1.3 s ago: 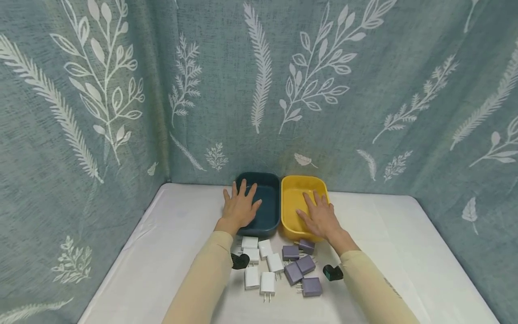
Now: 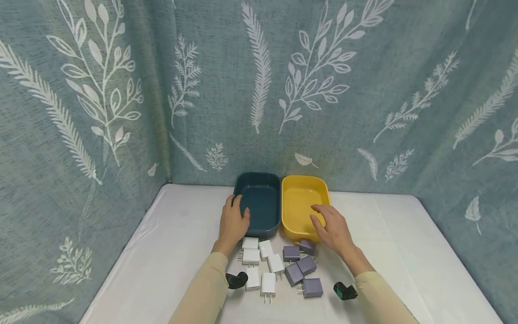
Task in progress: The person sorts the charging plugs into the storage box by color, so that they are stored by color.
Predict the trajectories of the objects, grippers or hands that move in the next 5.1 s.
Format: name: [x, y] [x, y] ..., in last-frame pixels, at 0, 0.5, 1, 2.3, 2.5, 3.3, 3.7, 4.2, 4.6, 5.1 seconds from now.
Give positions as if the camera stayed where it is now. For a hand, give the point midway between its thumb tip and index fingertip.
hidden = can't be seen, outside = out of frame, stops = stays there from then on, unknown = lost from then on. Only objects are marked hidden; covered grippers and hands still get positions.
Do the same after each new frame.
left hand: [235, 200] [227, 202] [224, 207] [223, 211] [223, 211] unknown
right hand: [299, 211] [305, 219] [303, 233] [300, 244] stops

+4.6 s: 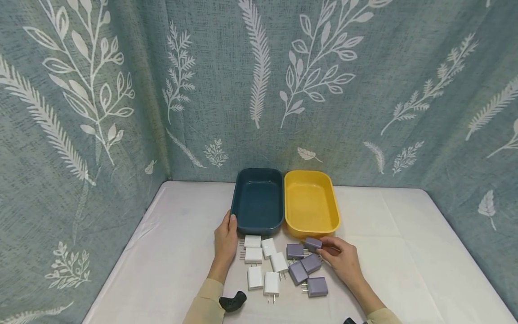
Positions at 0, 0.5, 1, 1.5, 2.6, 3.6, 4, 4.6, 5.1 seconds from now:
purple charging plug: [312, 244] [314, 245] [313, 244] [315, 244] [307, 242] [292, 233] [291, 230] [284, 225] [279, 222]
right hand: [307, 243] [307, 242] [307, 242] [309, 242] [302, 240] [286, 231] [285, 228] [279, 224] [274, 222]

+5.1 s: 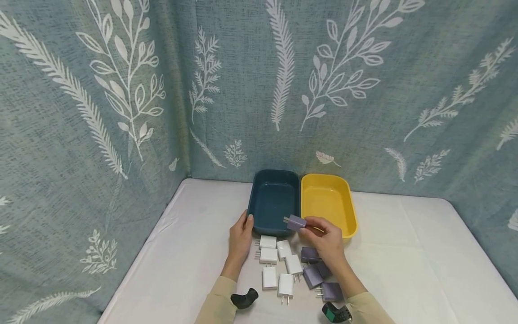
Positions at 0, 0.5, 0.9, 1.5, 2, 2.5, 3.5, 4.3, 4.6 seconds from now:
purple charging plug: [296, 223] [291, 220] [288, 219] [282, 214] [280, 210] [281, 204] [276, 194] [274, 190] [273, 188]
right hand: [291, 223] [286, 220] [283, 218] [277, 215] [276, 209] [276, 204] [270, 195] [269, 190] [268, 188]

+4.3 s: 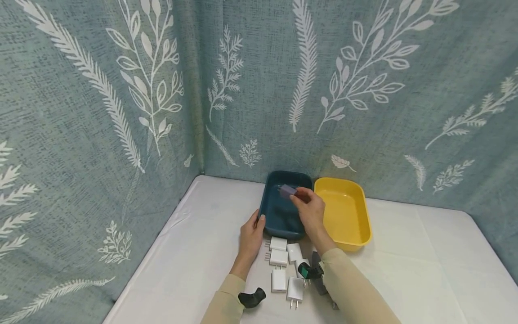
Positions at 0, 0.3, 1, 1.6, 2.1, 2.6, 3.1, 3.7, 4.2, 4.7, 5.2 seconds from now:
purple charging plug: [287, 192] [287, 189] [275, 200] stops
right hand: [282, 191] [281, 189] [281, 191] [283, 195] [282, 200] [281, 205] [284, 210] [294, 214] [301, 218] [302, 226] [302, 235]

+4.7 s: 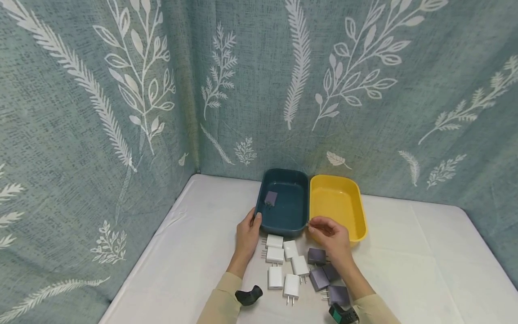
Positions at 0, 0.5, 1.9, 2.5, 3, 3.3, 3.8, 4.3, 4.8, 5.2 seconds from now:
right hand: [298, 223] [298, 232] [309, 247] [312, 249] [311, 250] stops

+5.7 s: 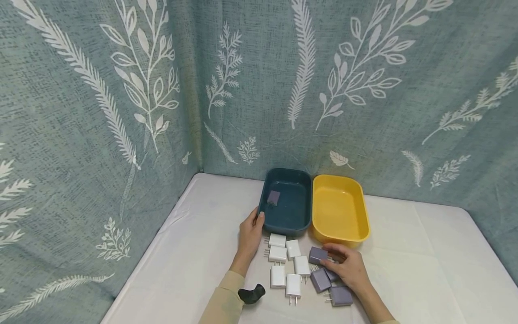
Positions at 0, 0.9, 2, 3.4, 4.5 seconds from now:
purple charging plug: [318, 256] [318, 255] [315, 254] [310, 250] [306, 244]
right hand: [310, 251] [310, 251] [308, 250] [303, 246] [299, 239]

